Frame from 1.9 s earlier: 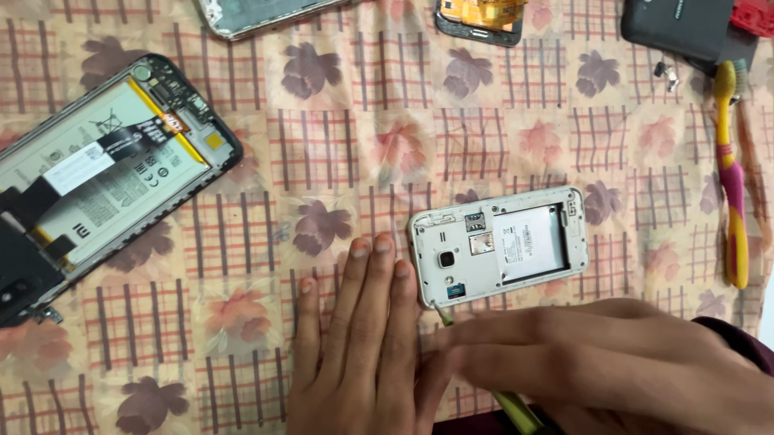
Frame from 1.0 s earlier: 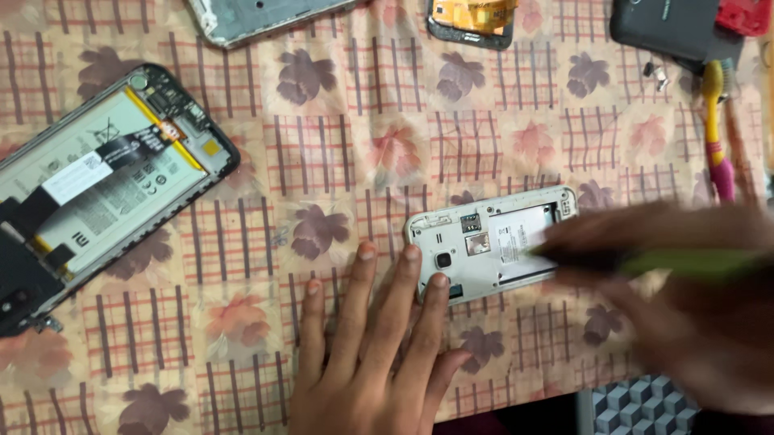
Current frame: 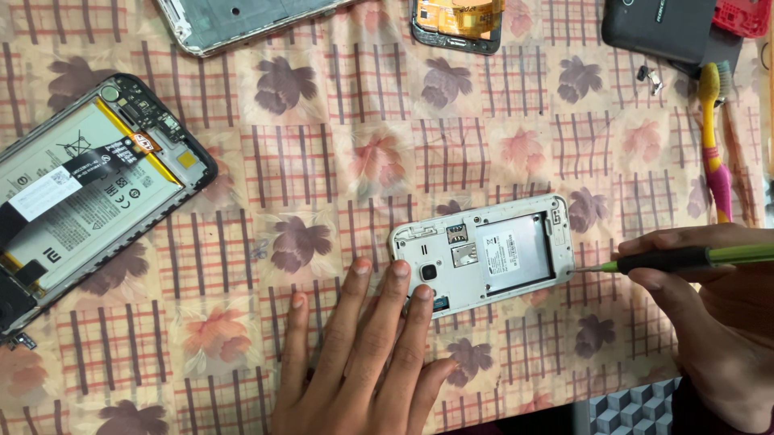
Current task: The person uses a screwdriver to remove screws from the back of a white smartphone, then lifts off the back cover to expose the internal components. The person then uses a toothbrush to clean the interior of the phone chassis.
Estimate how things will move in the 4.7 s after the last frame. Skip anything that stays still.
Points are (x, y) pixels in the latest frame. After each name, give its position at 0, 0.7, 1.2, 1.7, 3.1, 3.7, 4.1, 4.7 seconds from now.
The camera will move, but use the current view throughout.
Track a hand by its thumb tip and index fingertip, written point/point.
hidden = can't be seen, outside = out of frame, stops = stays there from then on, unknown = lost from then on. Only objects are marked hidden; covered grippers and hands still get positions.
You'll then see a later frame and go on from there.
white smartphone: (481, 255) (481, 255) (481, 255) (423, 263) (443, 250) stops
green and black screwdriver: (695, 259) (684, 273) (690, 296) (580, 279) (613, 296) (617, 296) (634, 294) (623, 287)
left hand: (443, 374)/(419, 307) (422, 385)/(398, 317) (478, 433)/(475, 302) (421, 352)/(477, 241) (432, 340)/(481, 256) (426, 343)/(477, 255) (427, 343)/(480, 255) (436, 332)/(486, 255)
right hand: (648, 273)/(659, 242) (653, 279)/(647, 246) (630, 294)/(600, 287) (578, 315)/(542, 278) (571, 327)/(568, 267) (584, 313)/(574, 264) (572, 307)/(570, 258) (577, 304)/(570, 257)

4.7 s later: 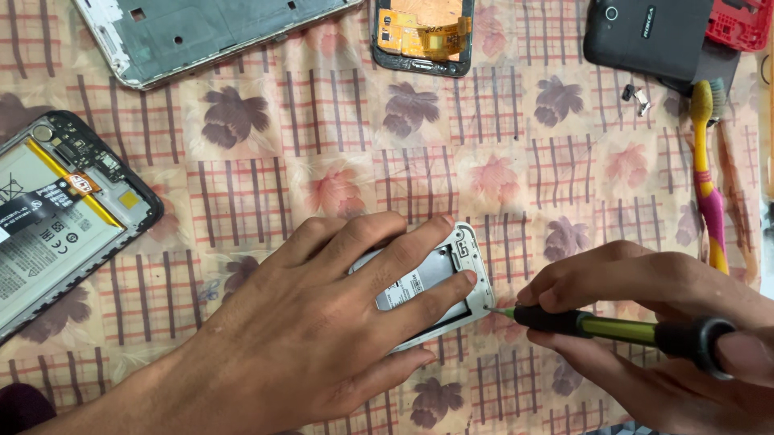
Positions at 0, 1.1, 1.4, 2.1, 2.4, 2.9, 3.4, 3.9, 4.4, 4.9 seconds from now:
white smartphone: (416, 290) (419, 289) (421, 290) (392, 299) (392, 299) (440, 312) (470, 290) (468, 290) (467, 286) (469, 283)
green and black screwdriver: (607, 329) (645, 337) (638, 340) (655, 275) (638, 294) (642, 310) (609, 365) (695, 241) (632, 275) (592, 297)
tiny screw: hidden hidden (471, 355) (379, 167) stops
left hand: (415, 367)/(467, 288) (465, 387)/(470, 285) (454, 400)/(448, 363) (339, 179)/(365, 140) (428, 330)/(429, 235) (403, 410)/(431, 298) (407, 397)/(441, 282) (411, 389)/(443, 281) (412, 384)/(437, 269) (410, 391)/(438, 264)
right hand: (560, 344)/(552, 294) (571, 343)/(588, 293) (576, 355)/(583, 313) (592, 285)/(612, 239) (567, 297)/(583, 258) (576, 309)/(596, 270) (553, 364)/(577, 326) (658, 225)/(676, 200) (594, 280)/(596, 251) (561, 315)/(558, 260)

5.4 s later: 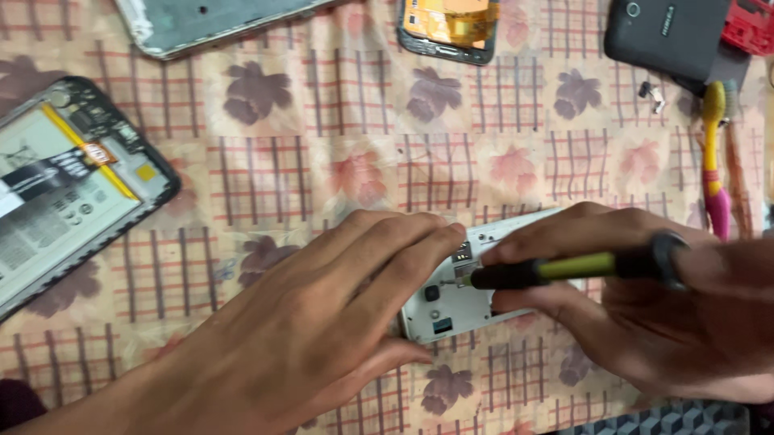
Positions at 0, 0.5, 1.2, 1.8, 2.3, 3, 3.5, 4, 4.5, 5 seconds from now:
white smartphone: (481, 275) (485, 281) (479, 287) (478, 285) (490, 292) stops
green and black screwdriver: (568, 268) (541, 304) (537, 309) (546, 307) (533, 324) (549, 325) (556, 312) (565, 319) (613, 346) (586, 320)
left hand: (424, 375)/(451, 238) (425, 375)/(438, 217) (428, 410)/(411, 297) (425, 403)/(413, 303) (434, 396)/(423, 305) (421, 328)/(421, 302) (417, 327)/(425, 299) (420, 328)/(427, 300) (433, 362)/(440, 290) (426, 368)/(438, 300)
right hand: (567, 287)/(508, 250) (537, 348)/(483, 291) (501, 340)/(517, 308) (538, 334)/(563, 306) (551, 368)/(580, 360) (520, 338)/(559, 302) (544, 342)/(507, 295) (543, 332)/(530, 277) (531, 335)/(539, 314) (527, 328)/(541, 282)

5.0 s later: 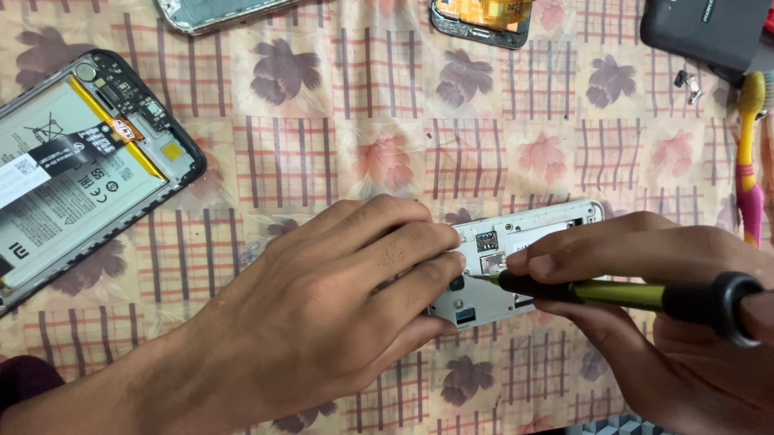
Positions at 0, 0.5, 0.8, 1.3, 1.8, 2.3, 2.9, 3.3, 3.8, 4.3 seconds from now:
green and black screwdriver: (607, 292) (613, 296) (612, 295) (610, 292) (625, 305) (615, 299) (635, 315) (639, 337) (675, 226) (680, 212)
tiny screw: hidden hidden hidden hidden hidden hidden (474, 277) (464, 295) hidden hidden
left hand: (439, 342)/(454, 272) (441, 342)/(456, 269) (440, 342)/(456, 269) (442, 340)/(458, 269) (444, 341)/(459, 268) (444, 341)/(460, 267) (445, 338)/(461, 264) (448, 320)/(459, 279) (451, 150)/(458, 137) (396, 117)/(429, 106)
right hand: (544, 303)/(562, 254) (542, 298)/(564, 250) (547, 301)/(565, 256) (546, 298)/(564, 246) (539, 300)/(553, 263) (554, 297)/(572, 257) (565, 298)/(582, 275) (588, 316)/(595, 295) (670, 225)/(663, 196) (664, 221)/(672, 175)

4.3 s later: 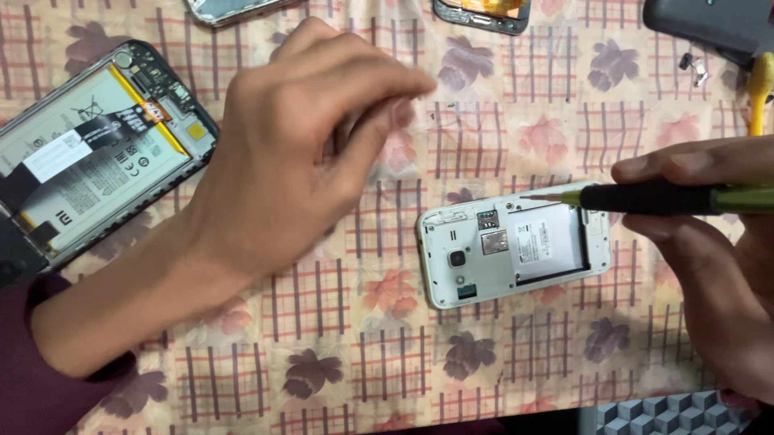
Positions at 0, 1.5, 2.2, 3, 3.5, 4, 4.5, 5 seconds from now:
green and black screwdriver: (677, 199) (601, 343) (554, 365) (570, 382) (574, 377) (593, 368) (588, 357) (587, 360)
left hand: (396, 107)/(427, 95) (439, 339)/(464, 217) (440, 335)/(464, 210) (420, 308)/(466, 258) (412, 305)/(446, 289) (413, 295)/(448, 282) (408, 294)/(444, 280) (405, 295)/(442, 280)
right hand: (663, 209)/(669, 163) (550, 346)/(576, 301) (546, 357)/(507, 307) (549, 383)/(527, 343) (571, 392)/(545, 343) (581, 366)/(562, 329) (550, 351)/(539, 307) (551, 357)/(544, 316)

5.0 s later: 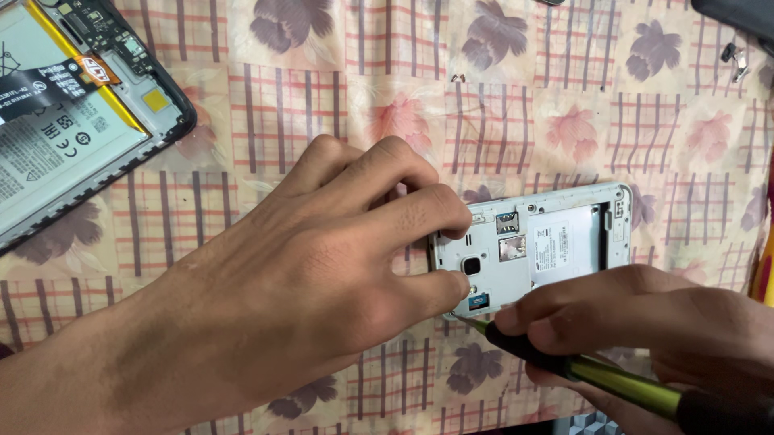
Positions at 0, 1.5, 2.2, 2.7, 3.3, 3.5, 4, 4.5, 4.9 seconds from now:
green and black screwdriver: (595, 375) (598, 376) (571, 403) (573, 395) (589, 383) (588, 383) (611, 402) (663, 357) (659, 321)
left hand: (408, 306)/(450, 290) (402, 297)/(443, 289) (424, 302)/(456, 291) (415, 308)/(442, 297) (416, 305)/(448, 299) (411, 307)/(443, 299) (431, 314)/(461, 308) (449, 220)/(444, 209) (440, 97)/(448, 76)
right hand: (555, 368)/(551, 326) (558, 366)/(554, 330) (534, 343)/(494, 319) (552, 375)/(548, 330) (546, 385)/(554, 339) (543, 389)/(551, 344) (574, 386)/(580, 348) (592, 351)/(610, 307) (600, 293)/(619, 256)

